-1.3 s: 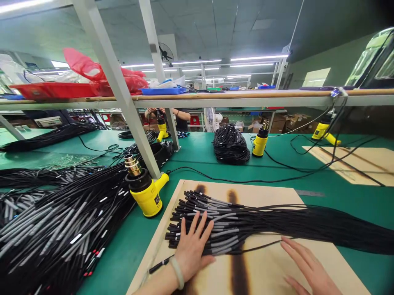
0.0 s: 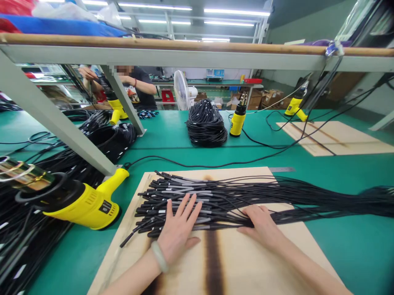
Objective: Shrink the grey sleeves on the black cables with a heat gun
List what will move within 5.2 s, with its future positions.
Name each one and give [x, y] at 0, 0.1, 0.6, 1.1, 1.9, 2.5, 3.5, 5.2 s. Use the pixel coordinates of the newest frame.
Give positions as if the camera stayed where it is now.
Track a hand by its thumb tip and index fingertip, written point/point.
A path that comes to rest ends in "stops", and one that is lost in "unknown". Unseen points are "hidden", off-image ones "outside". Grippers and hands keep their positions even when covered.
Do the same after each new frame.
large bundle of grey-sleeved black cables: [259, 190] [259, 190] [259, 190] [259, 190] [259, 190] [236, 203] [225, 192] [222, 176]
small bundle of grey-sleeved black cables: [259, 218] [258, 220] [253, 224] [249, 236] [247, 268] [233, 275] [151, 265] [219, 239]
left hand: [203, 237]/[203, 203] [206, 239]/[206, 204] [224, 243]/[228, 208] [235, 233]/[241, 224] [227, 271]/[223, 240] [209, 280]/[201, 265] [189, 260]/[183, 267] [173, 257]/[164, 235]
right hand: [241, 227]/[244, 217] [242, 229]/[246, 225] [248, 230]/[247, 224] [251, 243]/[238, 234] [253, 264]/[244, 268] [199, 236]/[190, 213] [204, 172]/[209, 176] unknown

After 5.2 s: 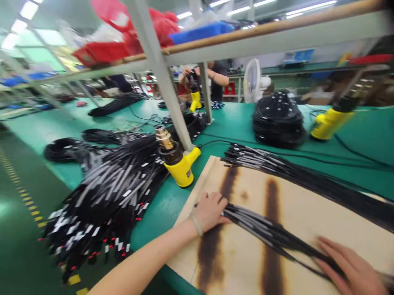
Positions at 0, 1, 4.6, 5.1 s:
small bundle of grey-sleeved black cables: [283, 238] [308, 243] [295, 248] [295, 248]
left hand: [233, 227]/[225, 205] [228, 209]/[233, 201] [176, 241]/[191, 236] [178, 242]/[189, 241]

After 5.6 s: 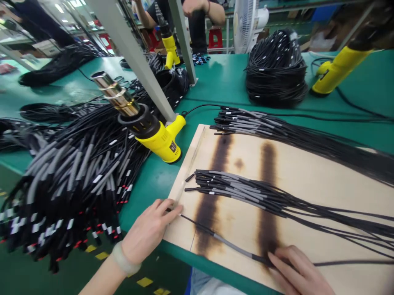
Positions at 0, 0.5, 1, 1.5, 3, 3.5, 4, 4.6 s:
small bundle of grey-sleeved black cables: [280, 202] [280, 202] [282, 196] [283, 196] [273, 192] stops
black cable with grey sleeve: hidden [296, 216] [281, 208] [269, 213] [253, 239] [260, 242] [266, 243] [265, 236]
left hand: [163, 215]/[183, 208] [208, 197]/[219, 190] [214, 179]/[223, 175] [209, 178]/[225, 172] [171, 206]/[184, 207] [172, 206]/[185, 207] [170, 204]/[184, 204] [211, 191]/[215, 189]
right hand: [284, 269]/[274, 253] [316, 234]/[318, 222] [326, 238]/[327, 228] [308, 235]/[307, 230] unknown

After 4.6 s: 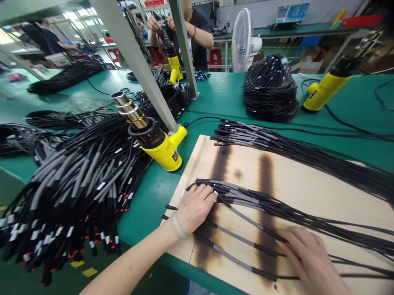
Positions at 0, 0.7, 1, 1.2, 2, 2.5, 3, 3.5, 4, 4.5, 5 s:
small bundle of grey-sleeved black cables: [277, 208] [277, 208] [277, 208] [277, 208] [277, 208] [277, 208] [277, 208] [284, 197] [282, 197] [276, 197] [273, 200]
black cable with grey sleeve: [268, 232] [272, 230] [262, 235] [260, 234] [259, 234] [264, 237] [262, 232] stops
black cable with grey sleeve: hidden hidden hidden hidden hidden hidden hidden [277, 200] [272, 203] [267, 210] [260, 223]
left hand: [212, 200]/[215, 199] [204, 199]/[203, 202] [183, 203]/[191, 204] [181, 203]/[187, 205] [178, 202]/[189, 205] [176, 201]/[188, 203] [214, 193]/[216, 190] [220, 179]/[218, 180] [223, 179]/[228, 174] [223, 183]/[225, 182] [203, 199]/[207, 201]
right hand: [283, 245]/[278, 234] [281, 242]/[275, 234] [275, 249]/[262, 240] [273, 249]/[262, 240] [270, 250]/[258, 239] [274, 248]/[264, 238] [291, 221]/[287, 212] [308, 208]/[307, 208] [300, 222]/[295, 218] [273, 217]/[267, 211] [271, 233]/[265, 223]

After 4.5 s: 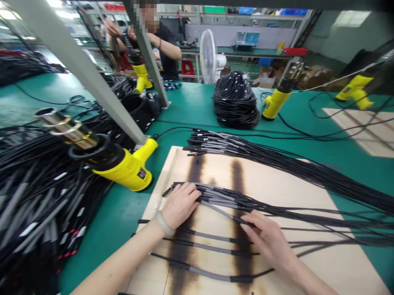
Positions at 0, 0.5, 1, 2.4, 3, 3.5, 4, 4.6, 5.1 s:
small bundle of grey-sleeved black cables: [249, 203] [248, 206] [248, 206] [248, 206] [244, 205] [247, 189] stops
black cable with grey sleeve: [241, 220] [236, 236] [234, 236] [237, 233] stops
black cable with grey sleeve: hidden hidden hidden hidden [244, 206] [240, 202] [231, 222] [229, 221] [234, 223]
left hand: [197, 200]/[199, 198] [176, 223]/[180, 224] [156, 222]/[165, 224] [142, 214]/[163, 207] [181, 199]/[188, 186] [185, 191]/[188, 182] [165, 205]/[171, 208] [157, 205]/[168, 205] [152, 210]/[167, 206]
right hand: [246, 227]/[240, 223] [245, 245]/[239, 235] [247, 250]/[239, 241] [255, 226]/[250, 219] [253, 218]/[247, 215] [236, 208]/[232, 198] [235, 231]/[232, 226] [233, 229]/[229, 225] [239, 231]/[234, 230]

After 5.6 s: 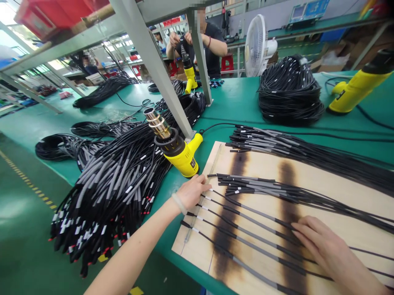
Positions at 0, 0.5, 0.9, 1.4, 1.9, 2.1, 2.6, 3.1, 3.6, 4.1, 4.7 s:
black cable with grey sleeve: hidden hidden [310, 192] [297, 194] [312, 194] [325, 199] [312, 213] [288, 211] [273, 207] stops
left hand: [198, 190]/[211, 191] [234, 185]/[237, 177] [233, 177]/[237, 170] [233, 179]/[240, 168] [236, 178]/[236, 178] [235, 184]/[238, 173] [239, 183]/[241, 182] [215, 183]/[220, 186] [202, 180]/[215, 181] [205, 178]/[211, 178] [206, 179]/[215, 181]
right hand: [300, 235]/[291, 229] [270, 201]/[262, 192] [320, 196]/[320, 195] [306, 200]/[306, 199] [324, 200]/[321, 204] [340, 206]/[337, 211] [327, 223]/[321, 222] [299, 219]/[294, 215] [282, 213]/[277, 211] stops

